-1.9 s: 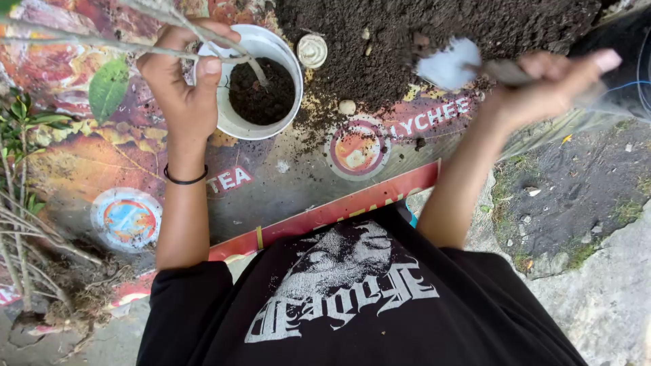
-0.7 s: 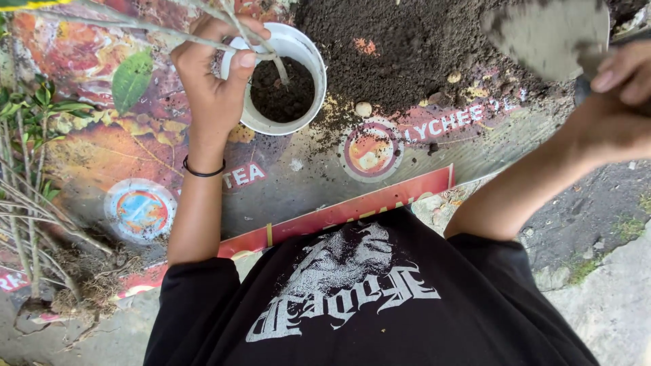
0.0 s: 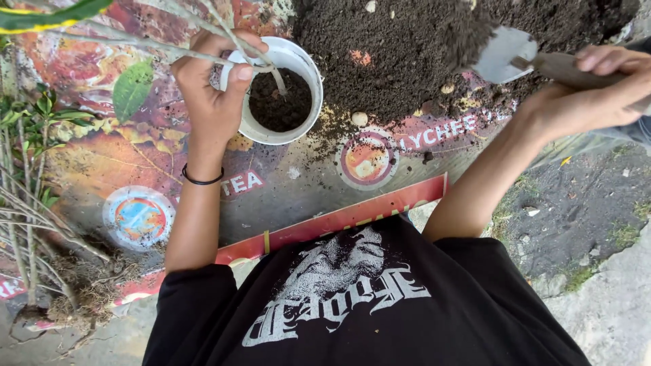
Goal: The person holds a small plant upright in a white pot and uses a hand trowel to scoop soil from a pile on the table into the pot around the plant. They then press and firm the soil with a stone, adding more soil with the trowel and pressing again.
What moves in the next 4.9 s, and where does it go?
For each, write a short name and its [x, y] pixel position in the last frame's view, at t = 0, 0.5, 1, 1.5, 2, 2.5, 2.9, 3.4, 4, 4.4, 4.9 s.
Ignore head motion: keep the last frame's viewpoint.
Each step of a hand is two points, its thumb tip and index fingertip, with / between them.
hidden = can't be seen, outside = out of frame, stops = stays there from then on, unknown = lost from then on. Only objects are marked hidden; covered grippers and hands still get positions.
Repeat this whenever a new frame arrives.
metal hand trowel with wooden handle: [534, 63] [474, 57] [395, 49] [301, 122] [263, 128] [250, 116] [240, 120] [267, 108] [260, 102] [255, 103] [264, 96]
small plant with yellow-green leaves: [214, 36] [235, 40] [256, 52] [257, 49] [254, 52] [246, 49] [250, 47] [243, 43] [235, 34] stops
left hand: [252, 63]/[253, 47] [255, 57]/[258, 48] [265, 58]/[261, 56] [267, 60]/[263, 58] [263, 58]/[259, 52] [259, 59]/[256, 53] [262, 52]/[259, 52] [262, 57]/[257, 52] [253, 53]/[247, 46] [254, 50]/[247, 52] [254, 52]/[243, 54]

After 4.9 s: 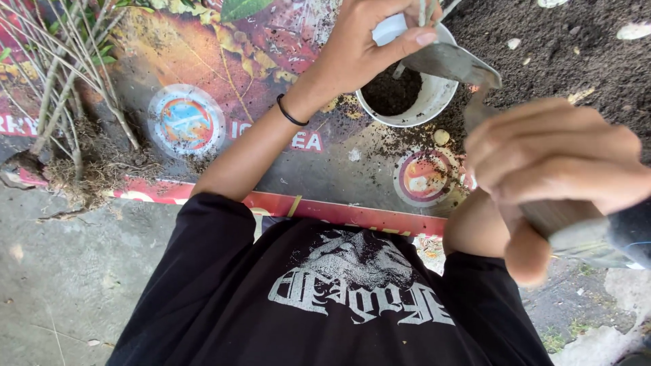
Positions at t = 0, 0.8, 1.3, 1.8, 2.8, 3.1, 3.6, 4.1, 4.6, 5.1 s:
metal hand trowel with wooden handle: [476, 94] [432, 93] [423, 102] [466, 111] [482, 157] [470, 163] [460, 164] [443, 146] [450, 165] [444, 146]
small plant with yellow-green leaves: [427, 12] [425, 5] [426, 4] [422, 8] outside outside outside outside outside outside
left hand: [432, 37]/[411, 30] [431, 30]/[419, 25] [434, 31]/[421, 22] [429, 37]/[419, 26] [419, 31]/[415, 12] [416, 33]/[415, 19] [414, 27]/[419, 14] [415, 16]/[417, 1] [413, 14]/[408, 5] [413, 16]/[413, 3]
right hand: [528, 276]/[498, 204] [515, 268]/[474, 204] [513, 259]/[463, 199] [591, 314]/[519, 229] [421, 174]/[438, 142] [424, 175]/[424, 147] [435, 191]/[421, 139] [416, 172]/[404, 120] [434, 197]/[409, 135] [406, 166]/[385, 115]

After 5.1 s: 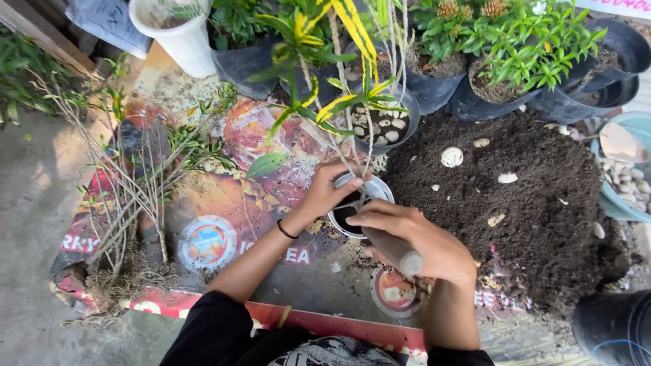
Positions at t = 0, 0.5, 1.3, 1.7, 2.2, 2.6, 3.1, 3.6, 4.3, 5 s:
metal hand trowel with wooden handle: [384, 240] [407, 246] [413, 244] [415, 246] [413, 247] [401, 254] [394, 243] [387, 245] [392, 240] [390, 230]
small plant with yellow-green leaves: [336, 97] [340, 96] [334, 84] [340, 78] [336, 80] [334, 80] [331, 80] [334, 79] [331, 80] [325, 75]
right hand: [365, 256]/[347, 223] [391, 260]/[377, 231] [402, 261]/[381, 228] [397, 260]/[381, 231] [393, 258]/[384, 228] [397, 266]/[378, 240] [377, 259]/[366, 223] [375, 263]/[360, 227] [381, 263]/[366, 233] [371, 253]/[361, 218]

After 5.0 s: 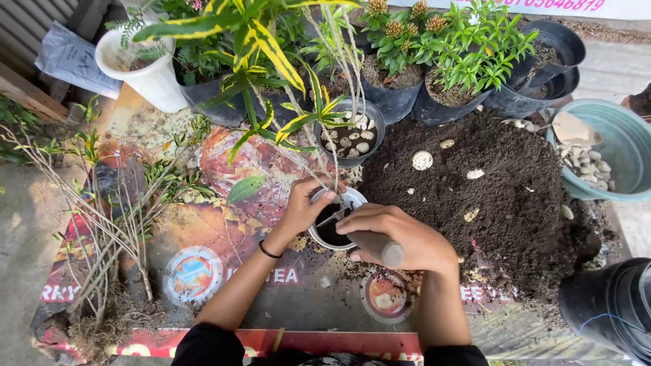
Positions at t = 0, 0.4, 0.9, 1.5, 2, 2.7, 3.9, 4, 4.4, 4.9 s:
metal hand trowel with wooden handle: [366, 238] [387, 239] [386, 250] [386, 250] [361, 241] [365, 237] [396, 222] [394, 222] [398, 233] [400, 243]
right hand: [352, 263]/[338, 231] [372, 262]/[359, 233] [377, 272]/[358, 245] [367, 270]/[357, 246] [347, 264]/[339, 241] [359, 261]/[340, 237] [385, 241]/[381, 225] [383, 245]/[380, 223] [392, 255]/[386, 233] [393, 269]/[381, 237]

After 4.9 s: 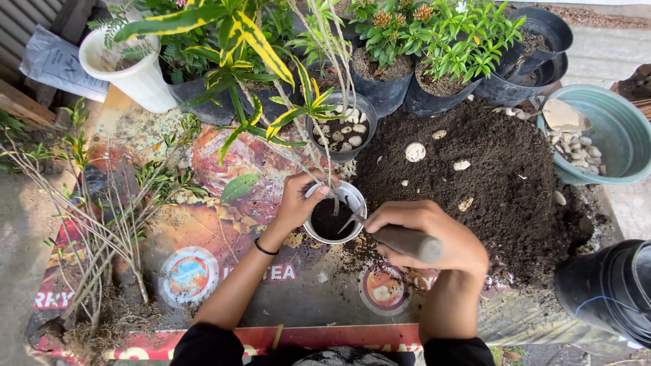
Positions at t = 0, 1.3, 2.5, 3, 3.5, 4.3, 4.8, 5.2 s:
metal hand trowel with wooden handle: [389, 236] [370, 230] [366, 234] [383, 236] [383, 247] [368, 241] [363, 240] [354, 243]
small plant with yellow-green leaves: [277, 100] [280, 104] [292, 129] [319, 165] [331, 188] stops
left hand: [330, 187]/[333, 186] [331, 188]/[335, 186] [331, 187]/[335, 182] [337, 199]/[337, 192] [340, 206]/[339, 199] stops
right hand: [382, 262]/[370, 231] [362, 249]/[349, 226] [360, 257]/[348, 231] [376, 249]/[362, 232] [374, 261]/[360, 242] [354, 262]/[344, 235] [351, 260]/[341, 234] [345, 268]/[333, 236]

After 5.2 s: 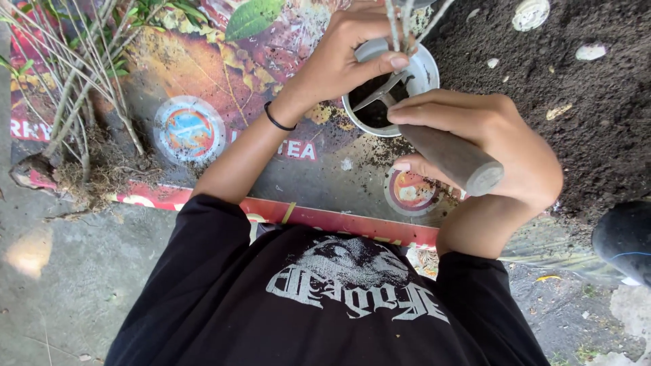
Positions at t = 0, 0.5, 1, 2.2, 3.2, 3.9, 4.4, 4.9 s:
metal hand trowel with wooden handle: [425, 137] [452, 138] [473, 135] [470, 139] [459, 151] [550, 216] [588, 244] [550, 194]
small plant with yellow-green leaves: [405, 28] [405, 30] [408, 32] [402, 34] [401, 34] [409, 34] [420, 43] [373, 2]
left hand: [407, 65]/[406, 49] [408, 64]/[406, 50] [410, 64]/[405, 51] [407, 62]/[405, 50] [404, 63]/[403, 50] [416, 60]/[403, 49] [422, 59]/[425, 45] [419, 70]/[420, 56]
right hand: [399, 168]/[395, 119] [422, 165]/[423, 117] [445, 163]/[442, 109] [440, 173]/[443, 115] [435, 184]/[429, 132] unknown

